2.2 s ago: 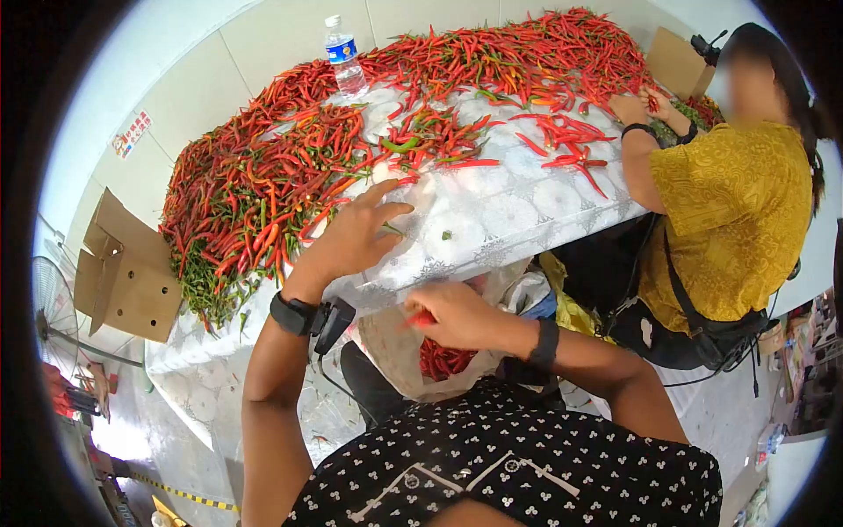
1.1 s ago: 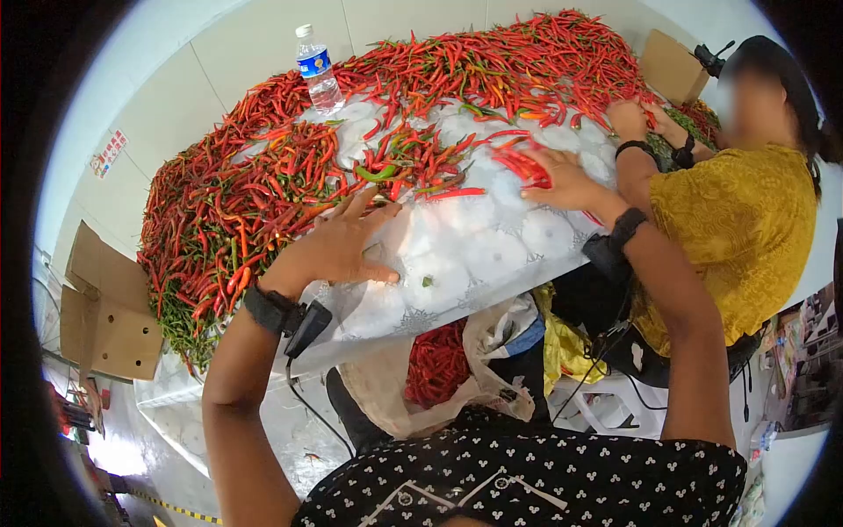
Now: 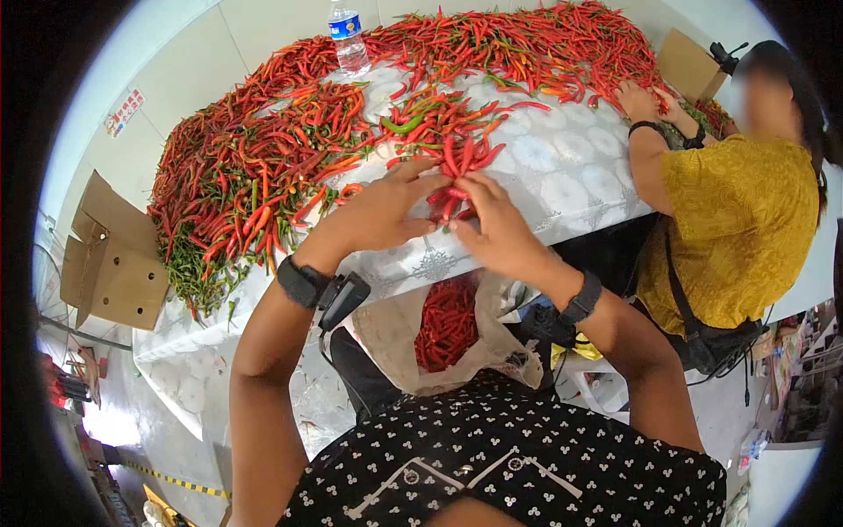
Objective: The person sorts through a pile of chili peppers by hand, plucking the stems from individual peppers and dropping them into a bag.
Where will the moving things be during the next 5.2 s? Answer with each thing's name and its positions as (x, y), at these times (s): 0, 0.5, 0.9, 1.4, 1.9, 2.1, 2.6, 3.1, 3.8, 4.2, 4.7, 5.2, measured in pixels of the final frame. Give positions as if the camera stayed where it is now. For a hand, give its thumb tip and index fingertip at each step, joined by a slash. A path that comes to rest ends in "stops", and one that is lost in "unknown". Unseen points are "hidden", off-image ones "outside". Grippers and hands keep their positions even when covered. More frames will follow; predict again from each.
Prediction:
bunch of stemless red chilies: (452, 192) (433, 213) (437, 212) (434, 289) hidden hidden hidden hidden hidden hidden hidden hidden
small bunch of stemless red chilies: hidden (453, 173) (453, 173) (453, 173) (443, 187) (441, 239) hidden hidden hidden hidden hidden hidden
red chili: hidden hidden hidden hidden hidden hidden hidden hidden hidden hidden (452, 106) (437, 91)
left hand: (430, 227)/(451, 178) (390, 222)/(401, 192) (401, 222)/(417, 194) (393, 229)/(412, 219) (401, 224)/(413, 204) (404, 226)/(415, 207) (425, 264)/(440, 256) (352, 220)/(359, 205) (417, 149)/(427, 129) (405, 127)/(417, 118) (421, 120)/(428, 111) (420, 103)/(418, 99)
right hand: (456, 226)/(467, 180) (504, 162)/(501, 133) (469, 207)/(455, 179) (480, 238)/(457, 222) (470, 194)/(455, 167) (470, 229)/(458, 211) (498, 293)/(494, 278) (541, 300)/(555, 302) (515, 118)/(506, 94) (465, 113)/(462, 109) (463, 113)/(461, 111) (451, 85)/(459, 105)

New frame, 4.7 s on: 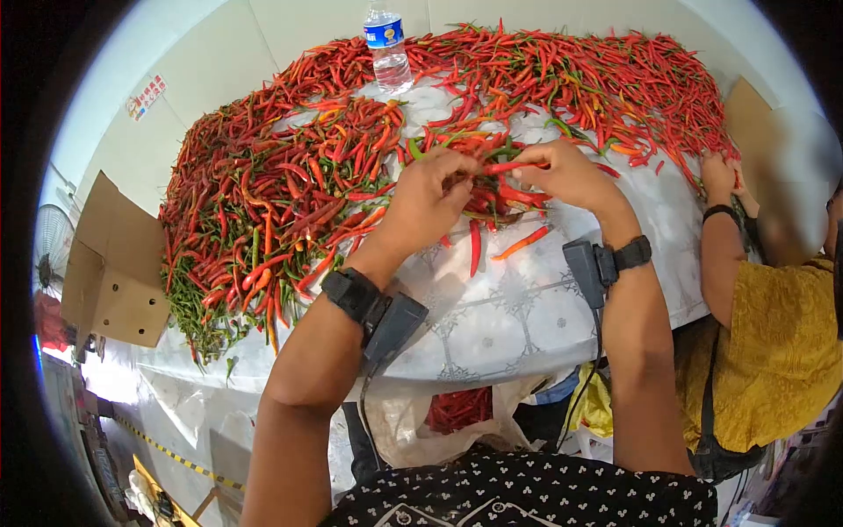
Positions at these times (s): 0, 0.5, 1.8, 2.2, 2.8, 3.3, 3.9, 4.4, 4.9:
red chili: (506, 167) (489, 151) (500, 143) (519, 144) hidden hidden hidden hidden hidden
straight red chili: (476, 248) (476, 248) (476, 248) (476, 248) (476, 248) (476, 248) (475, 249) (468, 152) (523, 148)
left hand: (464, 186)/(475, 173) (464, 166)/(463, 159) (434, 161)/(443, 142) (463, 199)/(466, 182) (438, 182)/(440, 169) (457, 166)/(458, 160) (461, 238)/(478, 229) (459, 176)/(460, 191) (455, 192)/(452, 200)
right hand: (518, 178)/(516, 171) (509, 146)/(515, 173) (505, 120)/(496, 149) (510, 127)/(499, 147) (479, 203)/(485, 186) (466, 173)/(466, 169) (482, 159)/(482, 165) (479, 150)/(478, 155) (509, 154)/(523, 170)

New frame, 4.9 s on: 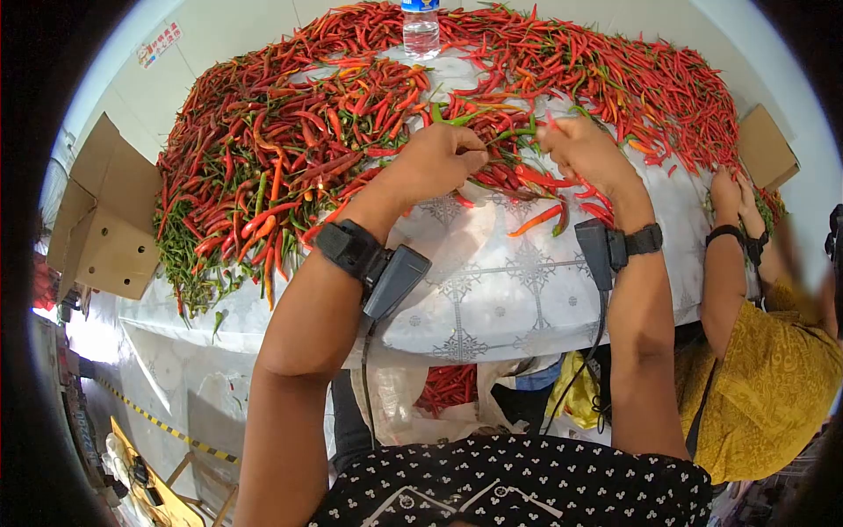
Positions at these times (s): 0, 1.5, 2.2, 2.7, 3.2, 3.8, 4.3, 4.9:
straight red chili: (552, 126) (522, 144) (522, 148) (536, 121) (547, 135) (549, 143) hidden hidden
red chili: hidden hidden hidden (486, 120) (514, 116) (539, 137) hidden hidden
left hand: (481, 158)/(476, 166) (442, 163)/(447, 143) (430, 128)/(433, 134) (470, 135)/(476, 144) (444, 119)/(447, 128) (463, 165)/(463, 158) (475, 123)/(483, 123) (476, 121)/(467, 134)
right hand: (540, 129)/(550, 147) (508, 164)/(511, 151) (514, 169)/(516, 154) (507, 142)/(509, 139) (531, 95)/(527, 107) (544, 104)/(532, 112) (499, 128)/(504, 130) (490, 146)/(498, 151)

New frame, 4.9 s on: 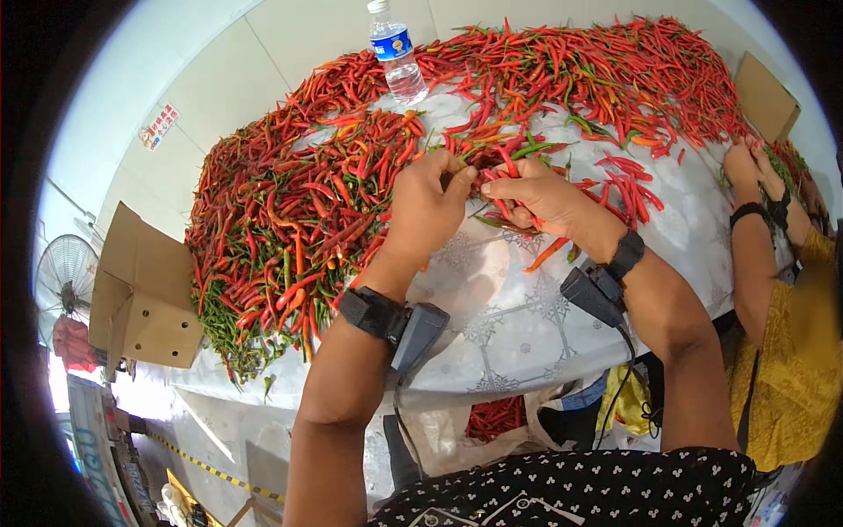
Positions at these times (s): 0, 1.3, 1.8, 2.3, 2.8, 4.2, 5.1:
curved green chili: hidden (469, 183) (490, 196) hidden hidden hidden hidden
handful of red chilies: (515, 178) (513, 171) (516, 162) (515, 165) (559, 163) (522, 164) (545, 166)
left hand: (468, 167)/(462, 181) (460, 156)/(471, 182) (473, 184)/(479, 166) (68, 274)/(55, 262) (487, 214)/(477, 211) (485, 165)/(486, 173) (469, 195)/(469, 189)
right hand: (486, 189)/(495, 191) (477, 193)/(489, 191) (485, 172)/(491, 175) (498, 148)/(497, 161) (539, 119)/(534, 135) (496, 185)/(498, 179) (523, 151)/(512, 153)

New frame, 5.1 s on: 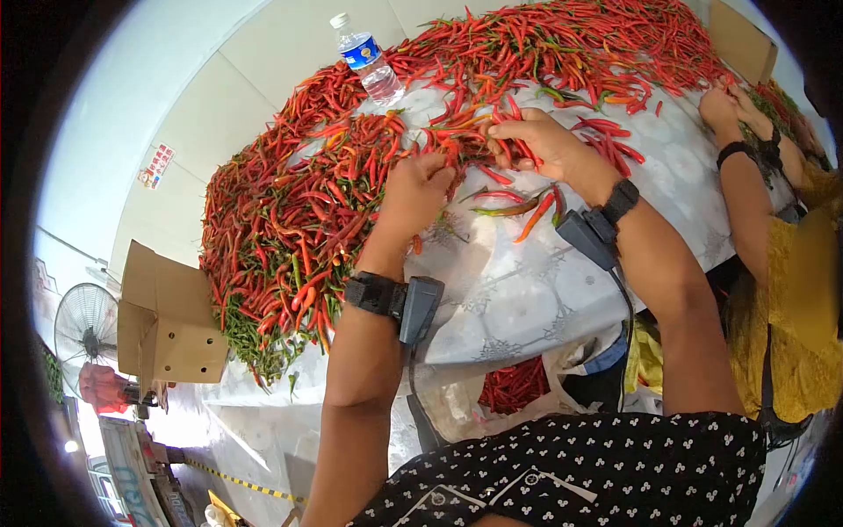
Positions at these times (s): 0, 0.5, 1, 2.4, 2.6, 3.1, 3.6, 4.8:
red chili: hidden (466, 157) (514, 115) (534, 113) (531, 114) hidden hidden hidden
curved red chili: hidden hidden hidden hidden hidden (443, 155) (509, 294) hidden
handful of red chilies: (514, 138) (497, 131) (535, 131) (548, 119) (547, 122) (529, 143) (537, 278) hidden
left hand: (449, 177)/(450, 172) (467, 176)/(463, 153) (489, 198)/(493, 186) (447, 133)/(446, 121) (456, 158)/(456, 147) (440, 172)/(453, 179) (443, 203)/(458, 220) (448, 177)/(458, 190)
right hand: (489, 128)/(482, 132) (474, 153)/(473, 145) (510, 97)/(517, 112) (528, 82)/(529, 92) (524, 86)/(525, 94) (499, 114)/(500, 120) (506, 269)/(506, 261) (517, 155)/(522, 156)

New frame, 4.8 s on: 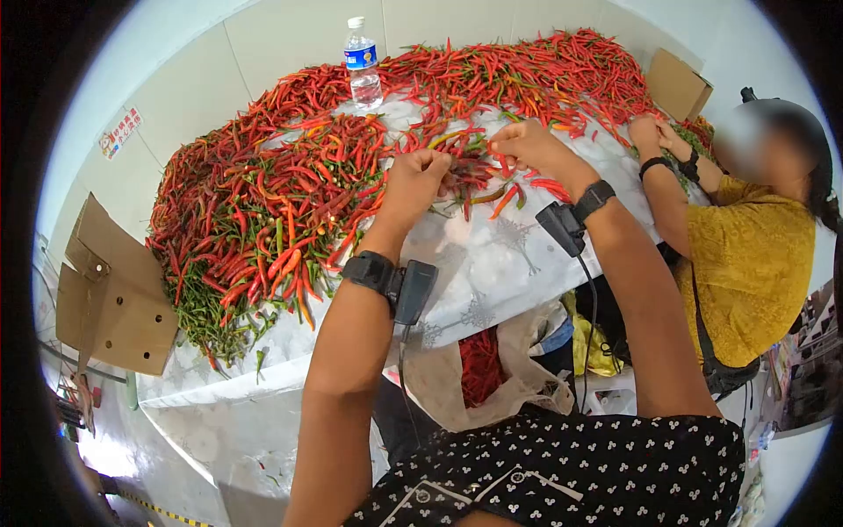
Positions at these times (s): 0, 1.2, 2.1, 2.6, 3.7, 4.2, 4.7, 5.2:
left hand: (448, 158)/(452, 171) (419, 140)/(427, 146) (432, 152)/(422, 156) (349, 124)/(360, 144) (359, 124)/(361, 145) (368, 127)/(374, 143) stops
right hand: (494, 153)/(496, 156) (449, 139)/(447, 156) (443, 165)/(454, 179) (423, 172)/(418, 182) (420, 135)/(408, 137) (416, 137)/(424, 130) (395, 142)/(406, 142) (400, 128)/(402, 133)

